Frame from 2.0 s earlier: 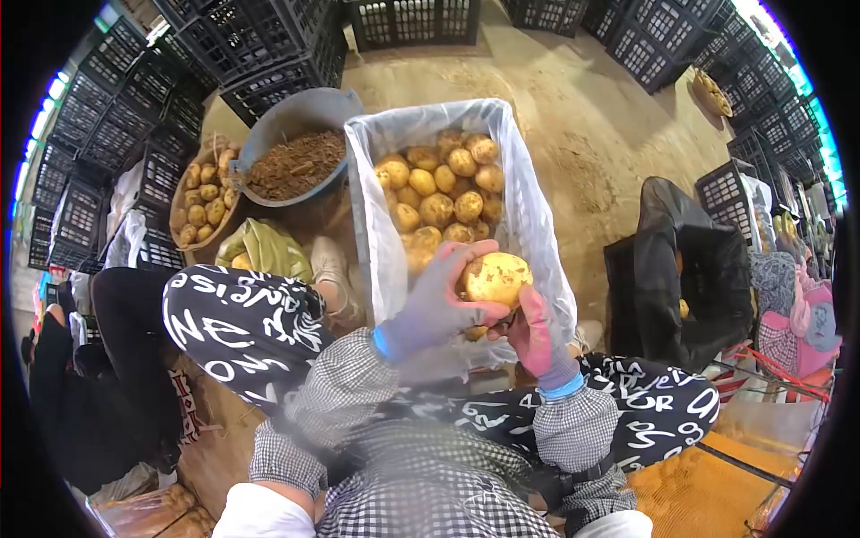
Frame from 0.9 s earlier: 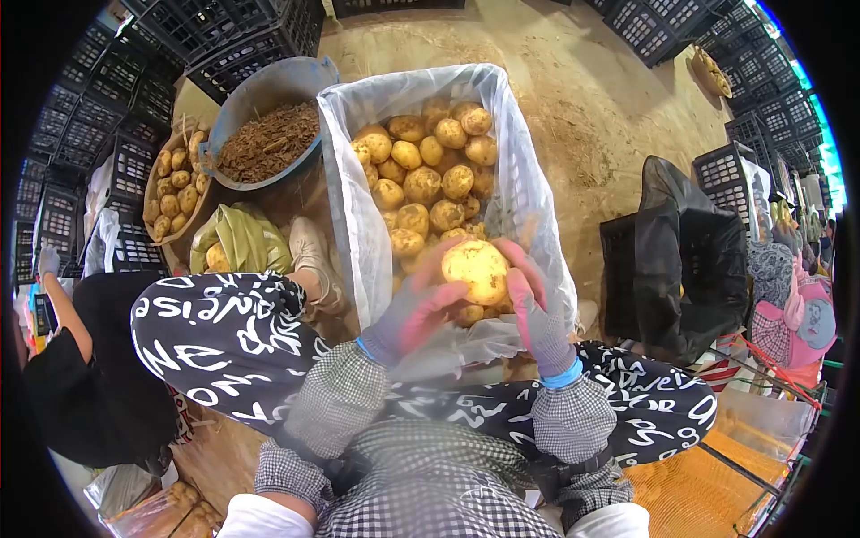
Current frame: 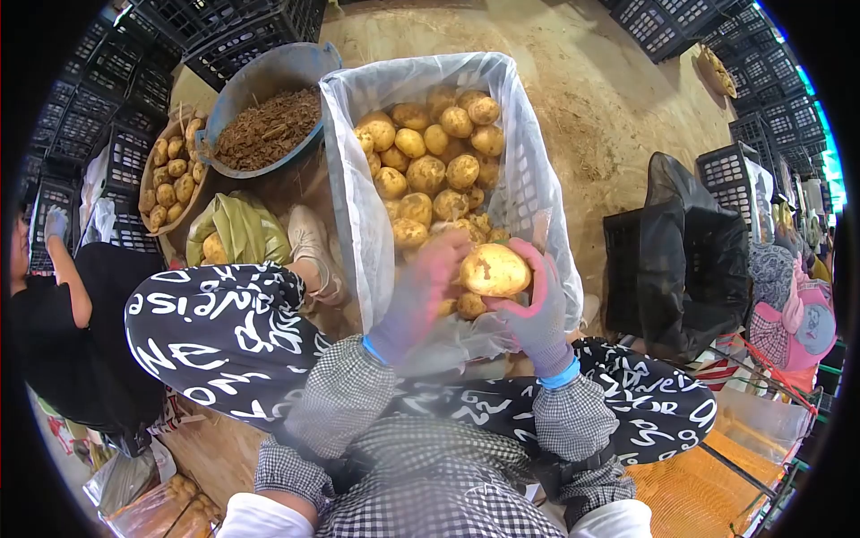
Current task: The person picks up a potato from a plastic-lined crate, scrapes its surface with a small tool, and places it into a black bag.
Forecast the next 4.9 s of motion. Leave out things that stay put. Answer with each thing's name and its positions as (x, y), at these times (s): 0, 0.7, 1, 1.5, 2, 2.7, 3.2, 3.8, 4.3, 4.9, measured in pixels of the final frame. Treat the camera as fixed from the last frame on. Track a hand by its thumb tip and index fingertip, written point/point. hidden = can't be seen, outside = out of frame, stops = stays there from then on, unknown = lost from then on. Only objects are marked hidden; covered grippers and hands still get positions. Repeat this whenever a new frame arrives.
yellow potato: (494, 270) (482, 281) (479, 268) (490, 279) (496, 274) (489, 271) (490, 272) (512, 290) (706, 274) hidden
large mud-spotted potato: hidden hidden hidden hidden hidden hidden hidden hidden (475, 272) (493, 254)
small knife with green cord: hidden hidden hidden hidden hidden hidden hidden hidden (681, 267) (576, 229)
left hand: (446, 254)/(463, 239) (464, 267)/(472, 250) (483, 283)/(475, 235) (476, 284)/(470, 238) (459, 271)/(466, 245) (489, 304)/(475, 242) (500, 315)/(476, 236) (507, 322)/(510, 263) (468, 288)/(450, 271) (510, 261)/(489, 235)
right hand: (488, 303)/(512, 245) (481, 304)/(497, 258) (503, 291)/(514, 240) (496, 293)/(497, 248) (503, 296)/(502, 248) (493, 300)/(497, 255) (500, 300)/(513, 241) (518, 285)/(514, 265) (716, 274)/(709, 264) (549, 273)/(560, 232)

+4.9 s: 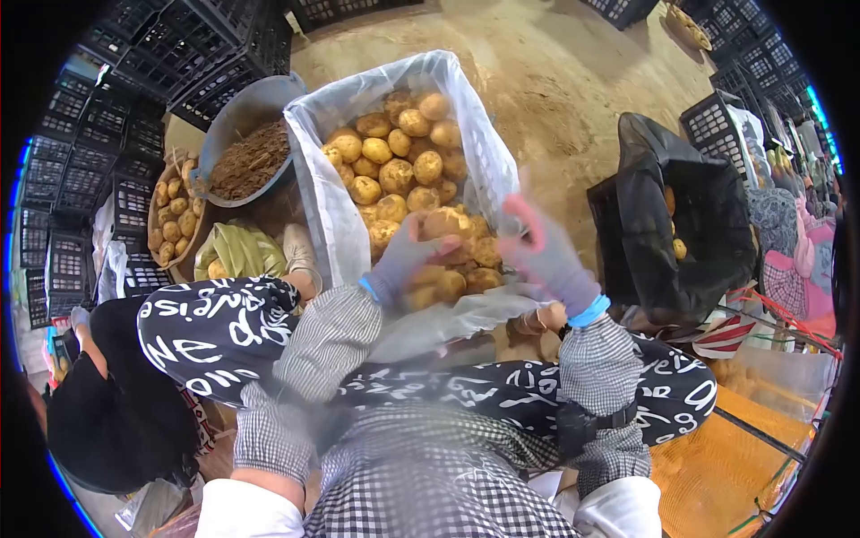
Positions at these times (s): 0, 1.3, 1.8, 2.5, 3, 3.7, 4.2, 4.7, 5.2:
large mud-spotted potato: (445, 234) (446, 287) (448, 291) (445, 257) (440, 273) (434, 265) (417, 247) (407, 244) (418, 240)
small knife with green cord: (523, 196) (452, 249) (437, 251) hidden hidden (453, 214) hidden hidden hidden
left hand: (457, 237)/(444, 219) (429, 246)/(433, 264) (439, 263)/(437, 268) (452, 281)/(441, 234) (442, 283)/(440, 252) (427, 255)/(436, 240) (426, 261)/(411, 225) (392, 245)/(398, 219) (402, 239)/(412, 216)
right hand: (501, 243)/(510, 202) (438, 318)/(449, 267) (429, 324)/(432, 267) (443, 263)/(458, 230) (443, 275)/(458, 254) (445, 258)/(450, 230) (437, 247)/(427, 230) (421, 265)/(433, 221) (426, 276)/(437, 210)

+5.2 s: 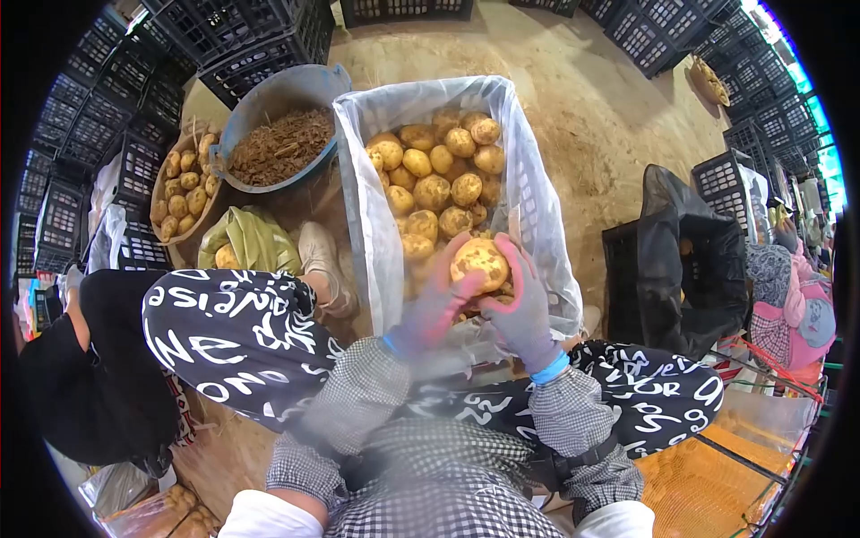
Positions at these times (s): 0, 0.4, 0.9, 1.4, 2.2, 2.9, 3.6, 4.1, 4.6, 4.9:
large mud-spotted potato: (478, 265) (482, 271) (477, 274) (482, 286) (478, 292) (475, 288) (488, 275) (502, 288) (495, 285) (491, 282)
left hand: (471, 263)/(471, 239) (453, 263)/(465, 237) (456, 264)/(478, 250) (457, 266)/(480, 262) (463, 269)/(482, 266) (453, 259)/(487, 277) (503, 310)/(479, 242) (514, 323)/(494, 254) (501, 315)/(487, 255) (497, 307)/(487, 251)
right hand: (477, 301)/(502, 239) (471, 310)/(504, 241) (483, 284)/(502, 242) (474, 294)/(498, 252) (493, 281)/(504, 264) (488, 285)/(500, 262) (513, 276)/(504, 255) (515, 286)/(515, 263) (505, 289)/(507, 264) (506, 285)/(503, 270)

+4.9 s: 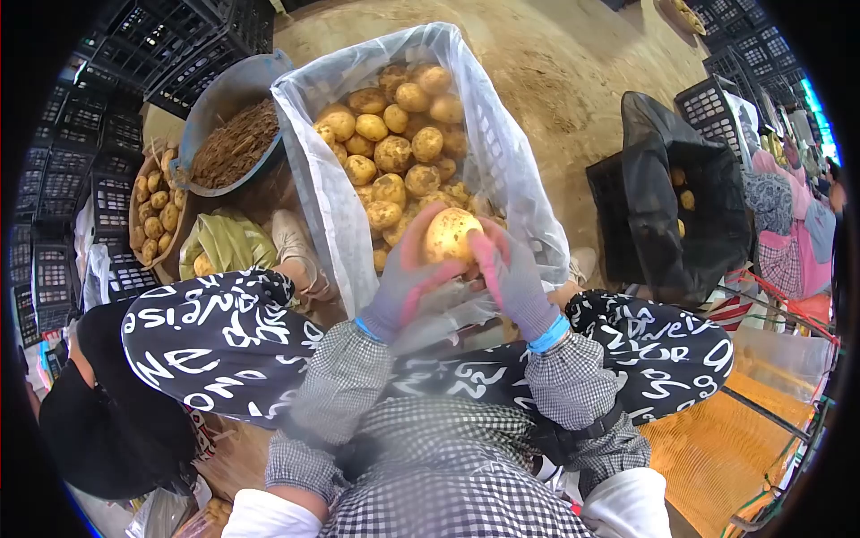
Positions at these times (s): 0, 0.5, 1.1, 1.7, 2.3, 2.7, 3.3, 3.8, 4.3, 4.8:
small knife with green cord: hidden hidden hidden (479, 215) (480, 216) (451, 238) (460, 234) (445, 241) (455, 232) (454, 234)
left hand: (460, 266)/(444, 205) (454, 248)/(451, 209) (435, 238)/(448, 218) (455, 252)/(437, 201) (459, 263)/(439, 207) (461, 266)/(438, 206) (457, 264)/(438, 204) (455, 265)/(431, 210) (456, 263)/(434, 210) (452, 252)/(435, 215)
right hand: (469, 239)/(468, 223) (476, 253)/(476, 207) (459, 282)/(468, 216) (487, 249)/(488, 206) (485, 244)/(481, 208) (473, 254)/(467, 221) (482, 249)/(474, 217) (464, 264)/(450, 232) (478, 249)/(464, 219) (479, 260)/(463, 229)

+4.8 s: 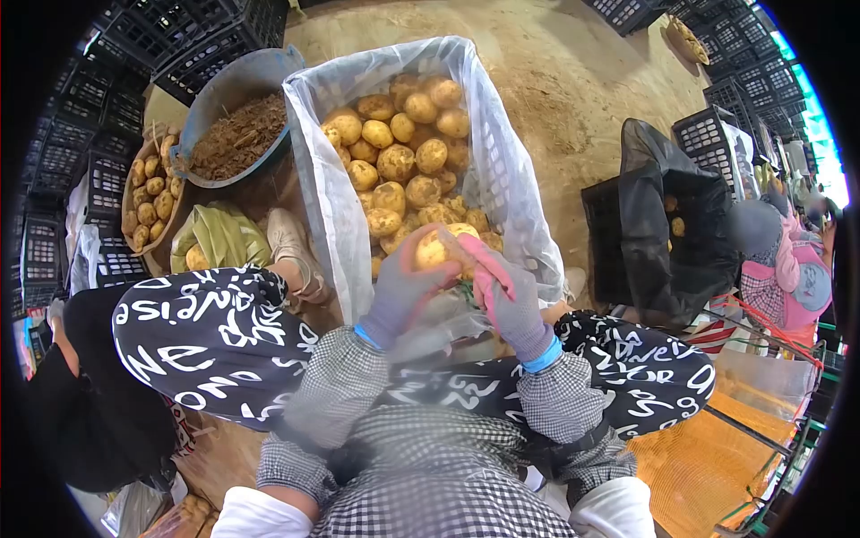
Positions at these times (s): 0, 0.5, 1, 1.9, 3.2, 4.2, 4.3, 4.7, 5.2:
large mud-spotted potato: (445, 249) (447, 249) (468, 250) (160, 267) (197, 253) hidden hidden hidden hidden
small knife with green cord: (458, 249) (459, 256) hidden hidden hidden (625, 172) (628, 171) (563, 201) (497, 199)
left hand: (456, 266)/(439, 229) (456, 271)/(442, 227) (461, 267)/(450, 211) (118, 376)/(82, 277) (158, 324)/(163, 326) (428, 246)/(450, 208) (445, 281)/(460, 247) (489, 249)/(478, 205) (462, 234)/(482, 210)
right hand: (480, 276)/(467, 244) (487, 269)/(473, 241) (471, 273)/(485, 217) (495, 222)/(485, 193) (482, 237)/(481, 221) (618, 210)/(601, 179) (620, 208)/(605, 181) (537, 241)/(538, 213) (466, 278)/(478, 217)

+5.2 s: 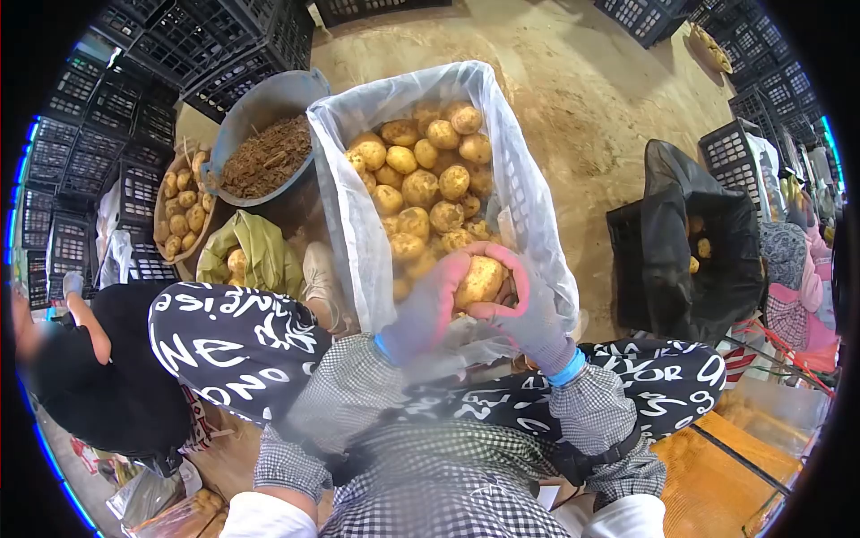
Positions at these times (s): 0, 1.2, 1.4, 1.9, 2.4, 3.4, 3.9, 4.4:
oval yellow potato: (478, 281) (491, 279) (486, 280) (488, 258) (487, 272) (506, 260) hidden hidden
small knife with green cord: (508, 235) (503, 224) hidden hidden hidden (528, 214) hidden hidden
left hand: (469, 273)/(492, 247) (496, 304)/(494, 246) (504, 306)/(483, 244) (500, 285)/(481, 229) (473, 265)/(476, 244) (504, 281)/(500, 237) (458, 236)/(460, 232) (437, 250)/(436, 248)
right hand: (475, 312)/(489, 253) (488, 276)/(491, 253) (504, 271)/(504, 254) (514, 260)/(495, 248) (514, 273)/(482, 257) (513, 280)/(520, 230) unknown

